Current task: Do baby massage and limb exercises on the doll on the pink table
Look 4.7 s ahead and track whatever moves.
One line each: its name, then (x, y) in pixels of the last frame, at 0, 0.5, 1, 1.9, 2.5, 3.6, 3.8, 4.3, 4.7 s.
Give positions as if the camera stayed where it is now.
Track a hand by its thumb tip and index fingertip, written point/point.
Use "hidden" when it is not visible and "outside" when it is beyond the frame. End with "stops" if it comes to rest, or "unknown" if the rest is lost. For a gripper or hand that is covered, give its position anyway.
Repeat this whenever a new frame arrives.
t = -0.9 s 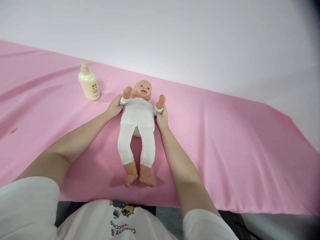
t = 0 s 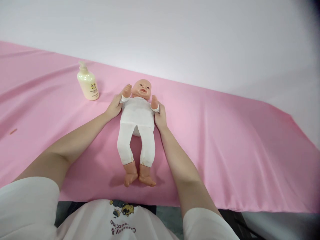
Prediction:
left hand: (126, 101)/(127, 90) (125, 101)/(122, 89) (124, 101)/(114, 89) (126, 104)/(130, 93) (121, 101)/(117, 92) unknown
right hand: (154, 109)/(155, 102) (155, 108)/(158, 102) (158, 106)/(160, 102) (153, 108)/(156, 100) (155, 105)/(156, 101) (155, 112)/(153, 103) (155, 112)/(153, 103) (160, 108)/(162, 107) (154, 111)/(153, 105)

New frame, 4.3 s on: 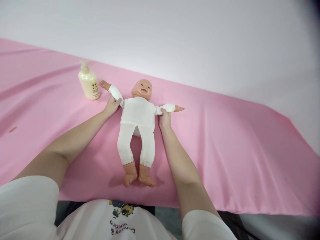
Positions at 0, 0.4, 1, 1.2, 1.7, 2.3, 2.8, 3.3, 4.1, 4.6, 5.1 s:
left hand: (121, 99)/(119, 93) (124, 106)/(129, 99) (123, 103)/(123, 95) (121, 101)/(120, 94) (125, 106)/(131, 99) (124, 102)/(125, 96) (125, 107)/(132, 99) (127, 103)/(128, 95) (124, 98)/(117, 88) (126, 104)/(131, 95) (124, 105)/(129, 94)
right hand: (160, 108)/(162, 107) (154, 111)/(153, 105) (158, 110)/(161, 103) (159, 111)/(163, 103) (154, 111)/(153, 105) (156, 110)/(157, 106) (154, 111)/(153, 104) (154, 108)/(157, 102) unknown

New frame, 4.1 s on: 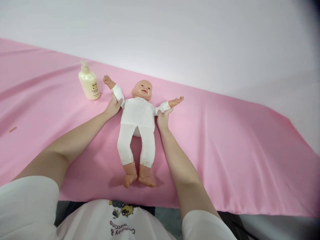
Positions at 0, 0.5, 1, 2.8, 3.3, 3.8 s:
left hand: (124, 99)/(117, 88) (126, 105)/(131, 95) (124, 105)/(129, 94) (120, 101)/(124, 94) (119, 108)/(123, 106) (123, 105)/(127, 97)

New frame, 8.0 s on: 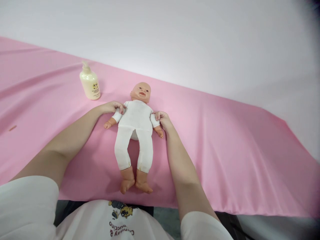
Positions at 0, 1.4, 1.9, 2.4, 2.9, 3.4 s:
left hand: (120, 114)/(120, 114) (124, 104)/(125, 97) (125, 106)/(124, 98) (124, 107)/(125, 96) (121, 112)/(122, 108) (124, 104)/(125, 100)

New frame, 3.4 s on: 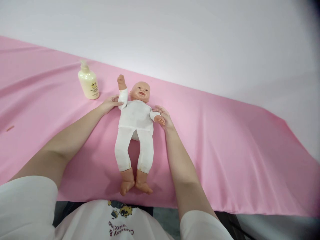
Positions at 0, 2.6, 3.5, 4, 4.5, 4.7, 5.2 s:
left hand: (124, 104)/(125, 99) (122, 104)/(123, 93) (121, 113)/(115, 109) (122, 104)/(122, 98) (123, 101)/(119, 89) (122, 100)/(122, 94) (125, 104)/(125, 94)
right hand: (157, 114)/(156, 107) (155, 112)/(157, 104) (155, 122)/(159, 120) (156, 113)/(160, 112) (156, 109)/(160, 105) (156, 108)/(158, 105) (155, 109)/(158, 103)

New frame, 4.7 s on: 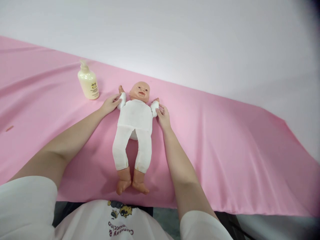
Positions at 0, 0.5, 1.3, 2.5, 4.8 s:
left hand: (122, 100)/(122, 94) (125, 104)/(125, 94) (121, 109)/(126, 100) (119, 113)/(117, 109) (124, 107)/(125, 92)
right hand: (156, 108)/(158, 105) (155, 109)/(158, 103) (154, 115)/(155, 110) (154, 119)/(159, 120) unknown

